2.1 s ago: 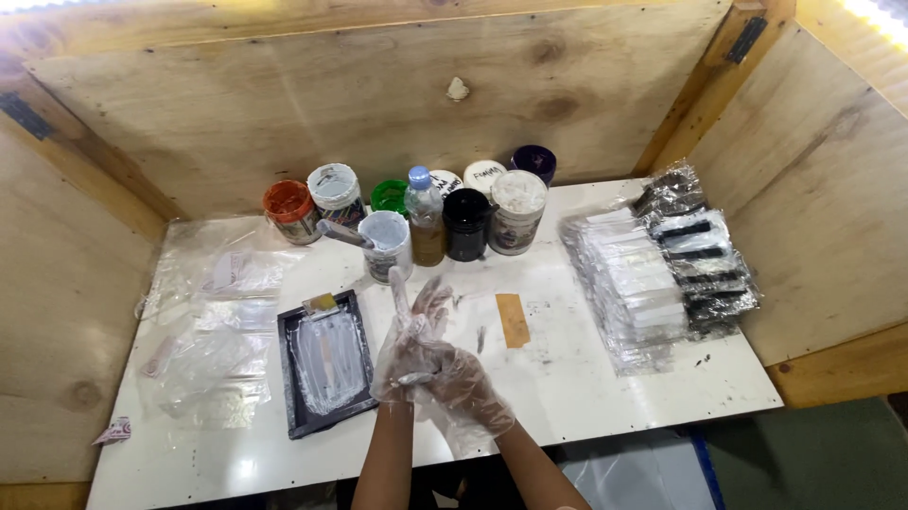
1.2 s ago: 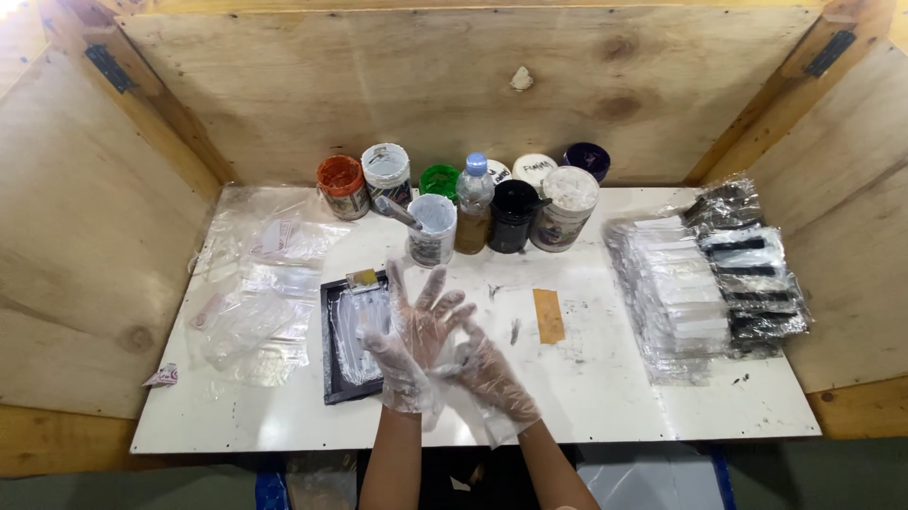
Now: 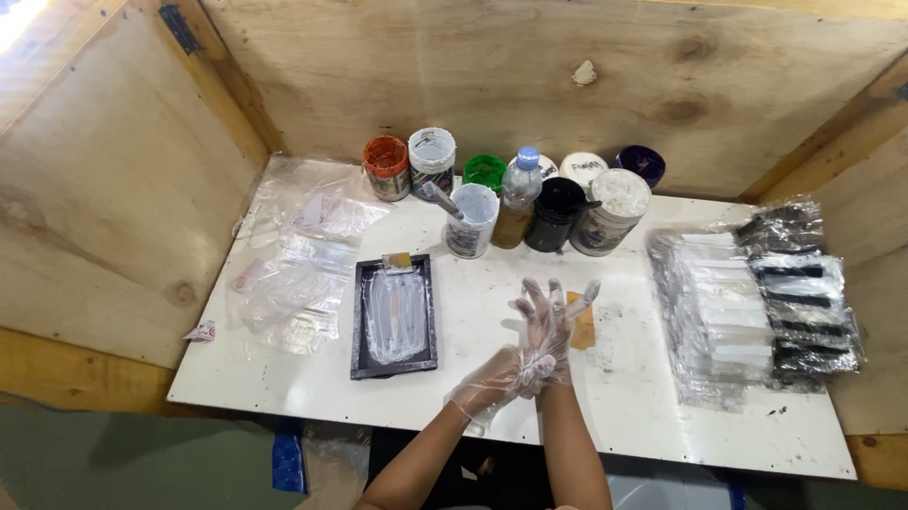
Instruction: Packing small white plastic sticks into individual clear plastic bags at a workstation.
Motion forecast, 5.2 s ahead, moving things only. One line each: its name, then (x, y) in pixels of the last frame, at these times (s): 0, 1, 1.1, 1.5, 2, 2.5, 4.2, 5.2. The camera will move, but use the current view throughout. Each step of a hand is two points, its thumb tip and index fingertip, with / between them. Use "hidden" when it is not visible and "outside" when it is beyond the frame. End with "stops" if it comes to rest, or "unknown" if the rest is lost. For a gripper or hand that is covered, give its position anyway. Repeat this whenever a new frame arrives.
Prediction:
black screen-printing frame: (394, 316) (420, 321) (449, 331) (542, 315) (633, 331) stops
small yellow squeegee: (397, 261) (427, 267) (462, 277) (554, 264) (637, 278) stops
left hand: (543, 371)/(538, 376) (396, 337)/(386, 335) (418, 346)/(410, 335) (524, 344)/(515, 322) (583, 360)/(582, 349) (448, 270)/(433, 256) (371, 254)/(381, 257) (443, 273)/(438, 271)
right hand: (529, 293)/(524, 287) (598, 298)/(611, 279) (603, 298)/(604, 277) (622, 327)/(600, 277) (644, 342)/(626, 291) (643, 329)/(624, 282) (531, 298)/(549, 268) (537, 300)/(540, 281)

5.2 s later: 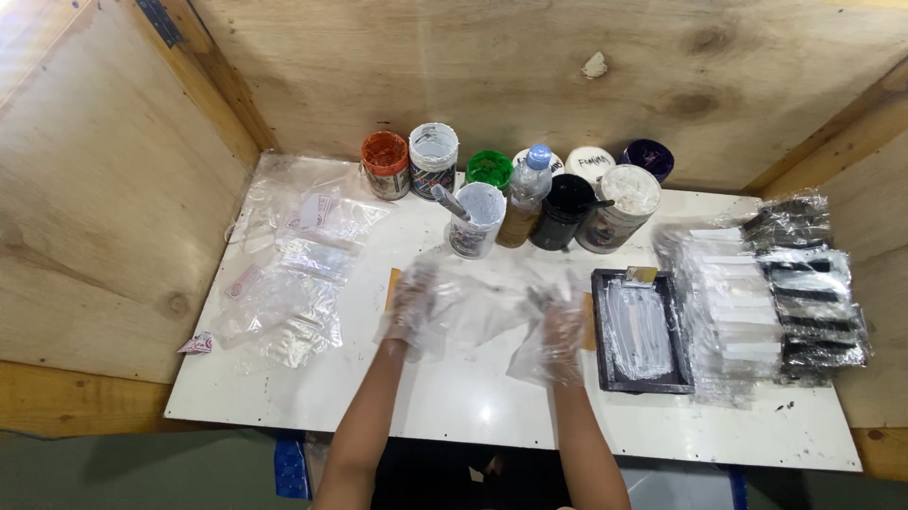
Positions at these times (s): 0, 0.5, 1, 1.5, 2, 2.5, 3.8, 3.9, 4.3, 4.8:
clear plastic bag: (482, 300) (557, 295) (498, 320) (470, 312) (482, 303) (487, 323) stops
left hand: (441, 273)/(435, 270) (343, 252)/(318, 247) (463, 285)/(477, 300) (432, 273)/(429, 274) (414, 271)/(408, 273) (425, 306)/(414, 308) (424, 314)/(409, 307) stops
right hand: (539, 300)/(541, 281) (573, 284)/(622, 277) (501, 339)/(533, 281) (500, 353)/(520, 282) (549, 312)/(590, 270) (559, 305)/(595, 270) (492, 328)/(501, 303) (455, 345)/(462, 311) (473, 333)/(498, 296) (505, 325)/(535, 293)

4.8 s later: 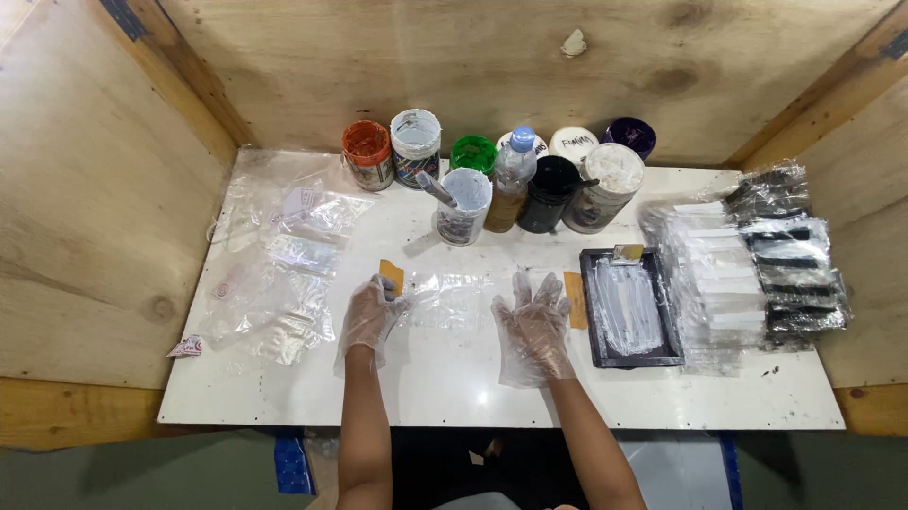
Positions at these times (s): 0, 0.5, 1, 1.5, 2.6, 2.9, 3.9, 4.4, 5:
black screen-printing frame: (629, 306) (629, 306) (629, 306) (623, 302) (546, 304) stops
small yellow squeegee: (627, 252) (627, 252) (627, 252) (627, 250) (551, 251) (554, 251) (556, 275) (549, 310) (559, 333)
clear plastic bag: (474, 299) (480, 305) (500, 290) stops
left hand: (410, 299)/(395, 291) (408, 287)/(390, 288) (491, 306)/(474, 290) (608, 365)/(599, 343) (526, 367)/(521, 346) (529, 362)/(521, 348) (491, 300)/(491, 298) (502, 310)/(498, 288) (518, 344)/(516, 280)
right hand: (493, 306)/(521, 273) (492, 308)/(533, 278) (569, 290)/(616, 296) (664, 322)/(676, 323) (589, 318)/(604, 309) (605, 314)/(620, 306) (559, 277)/(565, 269) (573, 308)/(574, 299) (576, 331)/(553, 320)

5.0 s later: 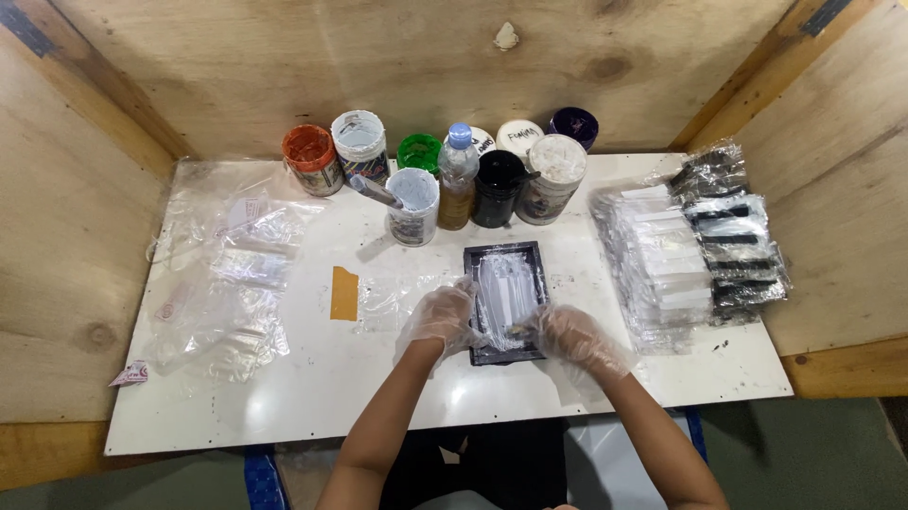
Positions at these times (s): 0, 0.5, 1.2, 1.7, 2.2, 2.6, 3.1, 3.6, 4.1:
black screen-printing frame: (506, 303) (511, 305) (512, 304) (511, 305) (512, 303) (562, 289) (526, 293) (473, 293) (467, 294)
small yellow squeegee: (521, 330) (504, 251) (508, 249) (509, 251) (512, 247) (573, 234) (530, 236) (473, 239) (464, 241)
left hand: (481, 344)/(477, 280) (486, 301)/(468, 302) (486, 341)/(476, 283) (494, 340)/(481, 288) (411, 294)/(431, 274) (449, 300)/(451, 277) (465, 312)/(456, 282) (411, 318)/(419, 284) (438, 322)/(433, 282)
right hand: (536, 327)/(513, 318) (506, 240)/(504, 247) (513, 239)/(511, 220) (538, 317)/(558, 328) (550, 326)/(551, 304) (579, 308)/(590, 309) (547, 315)/(558, 329) (507, 306)/(521, 297) (531, 329)/(490, 307)

